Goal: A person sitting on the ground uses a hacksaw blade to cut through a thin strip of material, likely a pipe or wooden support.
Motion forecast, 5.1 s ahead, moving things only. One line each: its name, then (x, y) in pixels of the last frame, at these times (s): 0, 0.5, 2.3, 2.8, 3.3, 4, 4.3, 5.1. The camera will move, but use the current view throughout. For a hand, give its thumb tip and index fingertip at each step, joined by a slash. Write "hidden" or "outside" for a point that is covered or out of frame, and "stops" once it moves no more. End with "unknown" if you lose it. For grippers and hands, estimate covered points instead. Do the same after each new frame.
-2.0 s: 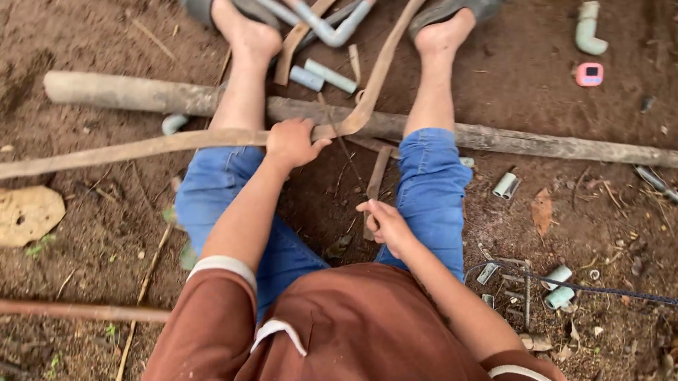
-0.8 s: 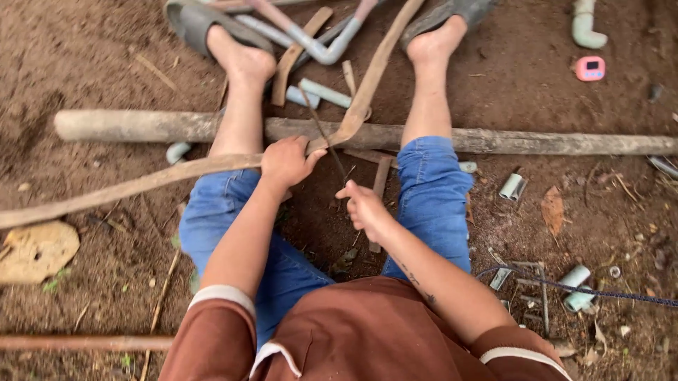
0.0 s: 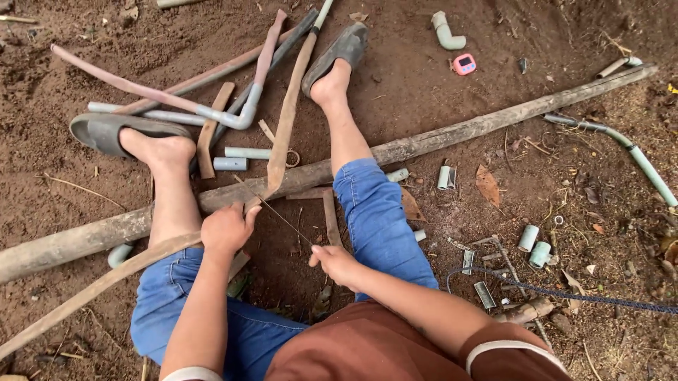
hacksaw blade with black grip: (276, 214) (277, 214) hidden hidden (265, 172) (272, 227) (258, 212) (281, 230)
long bent brown flattened pipe: (192, 239) (191, 238) (180, 228) (170, 228) (186, 234) (184, 257) (188, 252) (186, 250)
left hand: (256, 206)/(239, 210) (256, 209)/(238, 212) (79, 119)/(80, 118) (124, 127)/(111, 124) (155, 142)/(149, 143) (254, 225)/(234, 228) (257, 222)/(234, 226) (252, 217)/(233, 220)

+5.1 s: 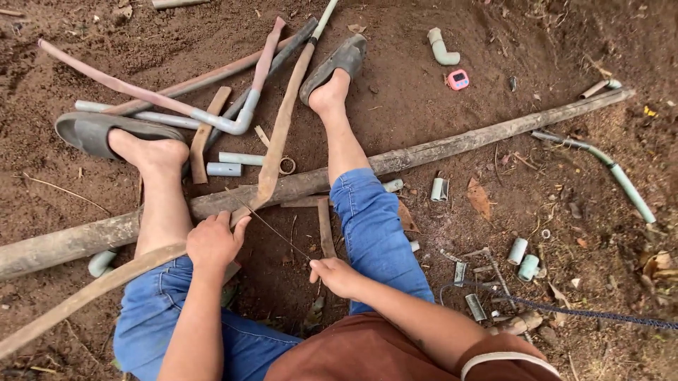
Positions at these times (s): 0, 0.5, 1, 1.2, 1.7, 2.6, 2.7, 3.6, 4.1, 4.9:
hacksaw blade with black grip: (275, 232) (272, 230) (263, 222) (261, 217) (263, 217) (277, 231) (274, 228) (272, 227) (258, 216) (250, 214)
right hand: (316, 257)/(312, 277) (312, 258)/(309, 278) (301, 255)/(297, 270) (301, 255)/(298, 268) (302, 256)/(300, 270) (314, 262)/(306, 278) (316, 262)/(309, 277) (315, 264)/(308, 279) (297, 250)/(294, 267) (291, 245)/(292, 265)

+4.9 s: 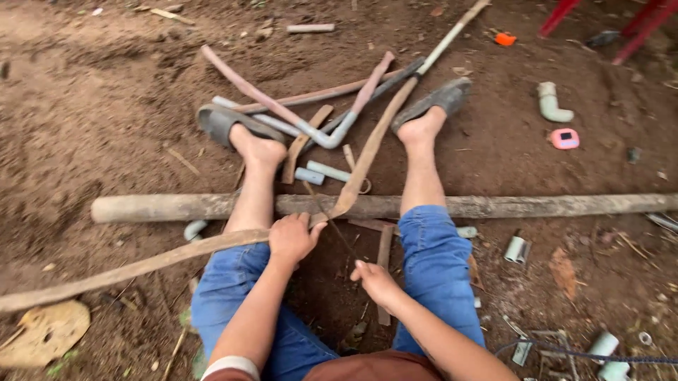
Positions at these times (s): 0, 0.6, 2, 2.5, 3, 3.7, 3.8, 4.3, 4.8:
hacksaw blade with black grip: (331, 222) (334, 219) (364, 221) (354, 225) (350, 234) (348, 242) (348, 241) (368, 239) (352, 236)
long bent brown flattened pipe: (260, 236) (262, 232) (274, 225) (267, 229) (269, 229) (264, 234) (265, 234) (266, 246) (273, 244)
left hand: (321, 223)/(302, 224) (322, 217)/(303, 220) (332, 214)/(314, 216) (328, 219)/(310, 216) (334, 224)/(309, 220) (331, 229)/(309, 222) (332, 229)/(310, 223) (337, 245)/(317, 233) (337, 241)/(326, 229)
right hand: (360, 263)/(354, 282) (359, 261)/(353, 280) (384, 264)/(375, 281) (376, 264)/(365, 283) (375, 276)/(364, 295) (376, 287)/(366, 302) (377, 288)/(369, 301) (393, 301)/(387, 291) (381, 295)/(379, 279)

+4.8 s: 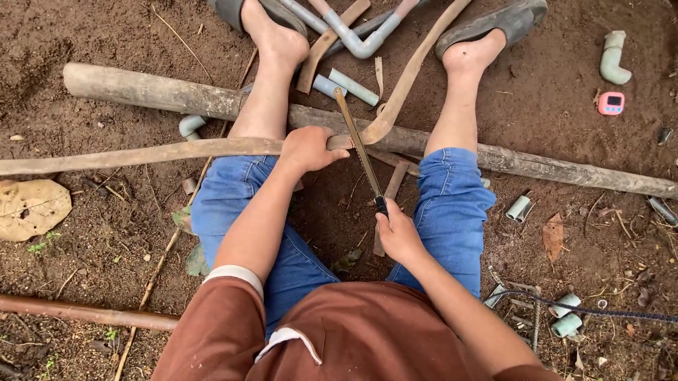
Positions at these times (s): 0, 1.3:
hacksaw blade with black grip: (360, 151) (353, 132)
long bent brown flattened pipe: (270, 147) (256, 138)
left hand: (343, 154)/(331, 139) (191, 208)/(182, 206)
right hand: (381, 215)/(380, 200) (364, 180)/(356, 175)

